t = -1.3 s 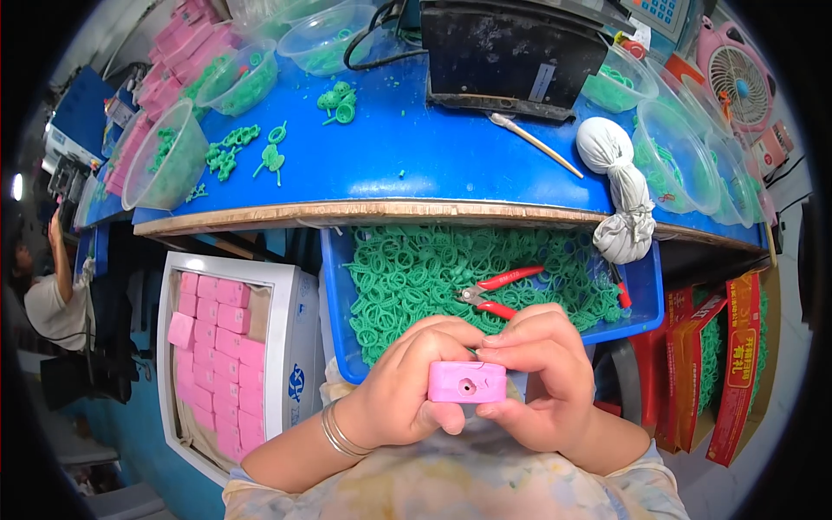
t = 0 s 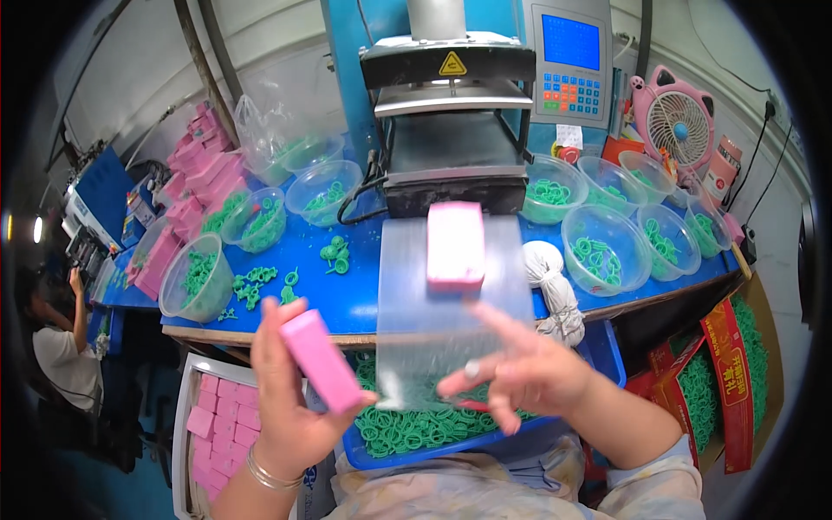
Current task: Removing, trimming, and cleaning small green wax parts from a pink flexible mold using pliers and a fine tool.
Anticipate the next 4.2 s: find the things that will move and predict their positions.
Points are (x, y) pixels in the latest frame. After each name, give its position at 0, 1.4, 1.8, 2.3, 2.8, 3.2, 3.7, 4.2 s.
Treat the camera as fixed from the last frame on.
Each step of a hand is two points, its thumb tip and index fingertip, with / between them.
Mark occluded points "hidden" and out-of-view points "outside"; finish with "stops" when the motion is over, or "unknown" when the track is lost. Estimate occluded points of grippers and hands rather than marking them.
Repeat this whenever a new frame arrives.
pink rubber mold: (321, 360) (460, 338) (467, 154) (448, 123) hidden hidden hidden hidden
pink rubber mold: (455, 246) (389, 293) (419, 309) (419, 309) (242, 377) (282, 405) stops
clear plastic plate: (455, 312) (460, 404) (470, 206) (450, 156) (473, 143) (469, 144) (463, 142) (458, 145)
left hand: (380, 398)/(276, 302) (380, 350)/(359, 313) (436, 332)/(411, 286) (431, 331)/(405, 289) (274, 391)/(231, 372) (288, 412)/(276, 405) (288, 419)/(274, 410) (287, 420)/(281, 408)
right hand: (504, 364)/(467, 312) (525, 457)/(476, 400) (545, 221)/(491, 197) (524, 161)/(500, 191) (546, 152)/(527, 170) (540, 152)/(522, 167) (534, 151)/(519, 167) (529, 154)/(514, 174)

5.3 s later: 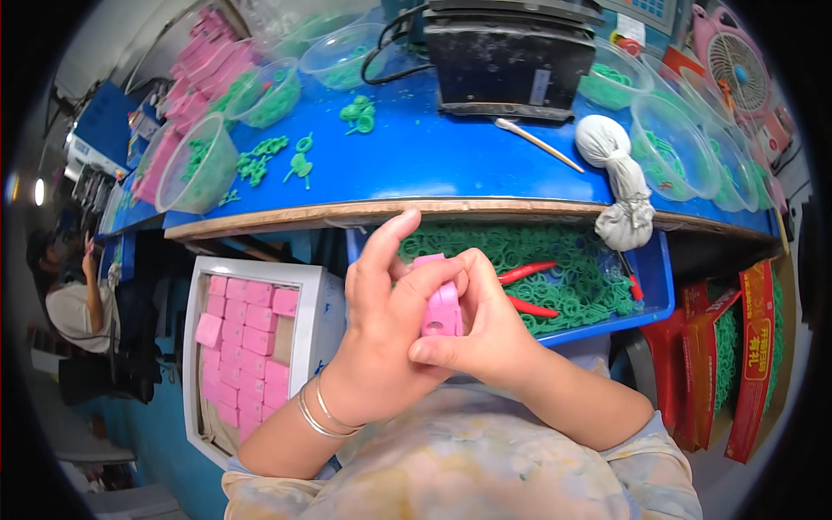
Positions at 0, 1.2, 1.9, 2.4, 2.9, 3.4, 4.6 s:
pink rubber mold: (439, 302) (403, 299) (438, 342) (472, 319) (483, 325) (489, 327) (473, 325)
pink and yellow mold insert: hidden (535, 217) (497, 170) stops
left hand: (458, 331)/(451, 263) (364, 286)/(370, 272) (421, 340)/(439, 308) (495, 361)/(454, 314) (523, 419)/(454, 264) (481, 342)/(456, 276) (456, 366)/(459, 271)
right hand: (410, 352)/(443, 287) (568, 183)/(533, 228) (494, 178)/(508, 165) (469, 316)/(491, 315) (501, 315)/(482, 315) (526, 340)/(540, 276) (538, 289)/(512, 278)

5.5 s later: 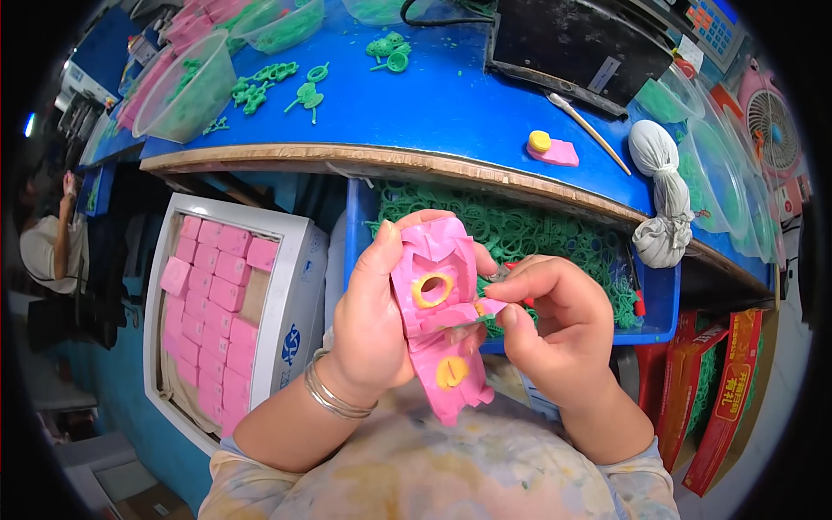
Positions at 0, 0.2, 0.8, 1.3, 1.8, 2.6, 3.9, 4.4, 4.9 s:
pink rubber mold: (442, 312) (445, 313) (446, 313) (452, 299) (433, 380) (450, 376) (448, 378) (457, 400) (447, 382)
green wax ring: (481, 309) (461, 317) (463, 311) (485, 323) (501, 315) (451, 306) (450, 317) (467, 334) (474, 343)
red-handled cutting pliers: (515, 273) (515, 273) (515, 273) (515, 273) (515, 273) (545, 263) (509, 323) (527, 270) (527, 270)
left hand: (366, 222)/(450, 212) (374, 221)/(457, 215) (381, 232)/(460, 233) (483, 326)/(452, 243) (453, 340)/(459, 301) (449, 324)/(464, 285) (453, 337)/(462, 288) (469, 355)/(466, 292) (450, 347)/(470, 318)
right hand: (493, 319)/(492, 297) (483, 320)/(487, 296) (481, 323)/(493, 288) (456, 342)/(461, 321) (517, 308)/(491, 288) (536, 279)/(549, 290) (506, 341)/(522, 350) (494, 340)/(509, 331) (481, 361)/(504, 353)

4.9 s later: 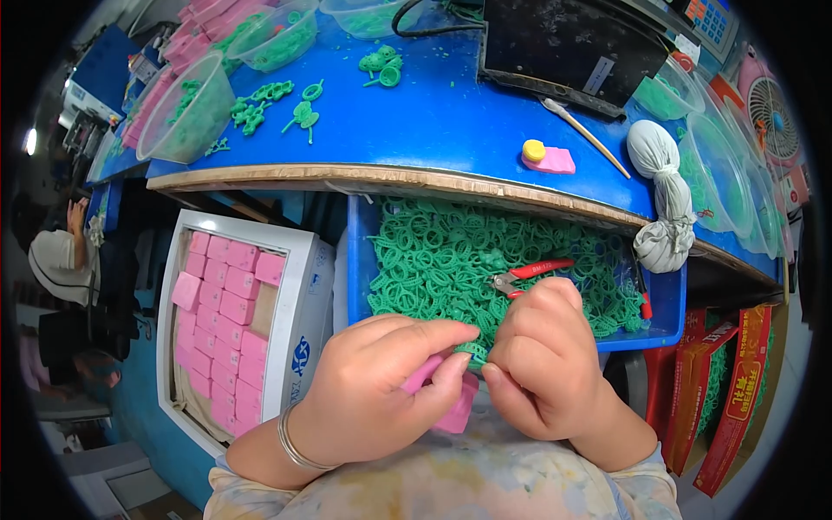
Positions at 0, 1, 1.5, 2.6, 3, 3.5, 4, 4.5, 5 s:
pink rubber mold: (446, 394) (453, 392) (447, 396) (452, 398) (445, 407) (443, 417) (437, 448) (440, 442) (435, 388)
green wax ring: (472, 356) (475, 355) (482, 358) (489, 362) (475, 327) (461, 330) (445, 374) (448, 363) (457, 310)
left hand: (449, 360)/(468, 332) (445, 362)/(466, 338) (438, 364)/(468, 330) (476, 384)/(478, 357) (461, 359)/(443, 347) (451, 372)/(434, 359) (443, 411)/(427, 392) (447, 405)/(438, 383) (456, 346)/(446, 328)
right hand: (480, 373)/(502, 365) (479, 376)/(503, 369) (495, 361)/(509, 364) (512, 332)/(513, 372) (484, 302)/(490, 323) (479, 302)/(492, 330) (462, 353)/(487, 386) (466, 341)/(488, 379) (479, 298)/(477, 312)

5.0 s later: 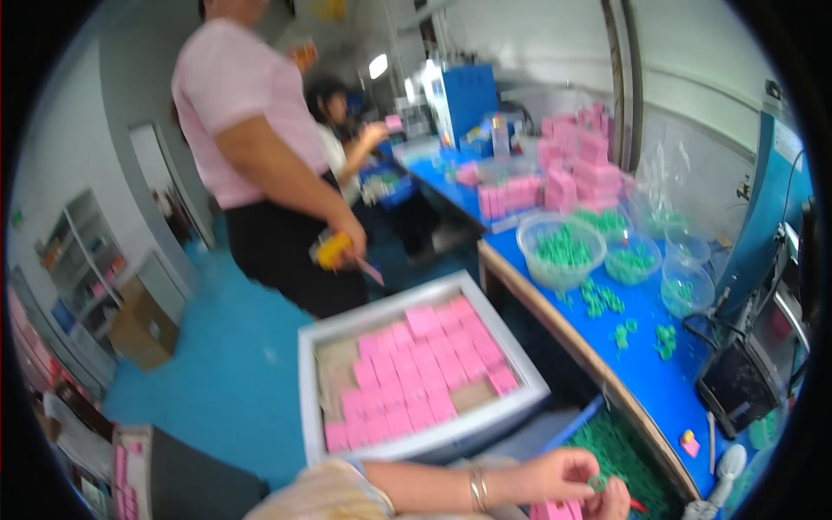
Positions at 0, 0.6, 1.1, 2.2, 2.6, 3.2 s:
pink rubber mold: (556, 511) (567, 511) outside (601, 499) (608, 493) (632, 489)
green wax ring: (598, 484) (600, 489) outside (621, 490) (625, 488) (648, 486)
left hand: (589, 497)/(591, 487) (588, 500)/(591, 489) outside/(583, 518) (612, 487)/(636, 477) (611, 490)/(635, 475) (634, 510)/(674, 470)
right hand: (606, 487)/(599, 493) (607, 489)/(597, 506) outside (613, 503)/(620, 504) (615, 505)/(626, 502) (656, 494)/(645, 501)

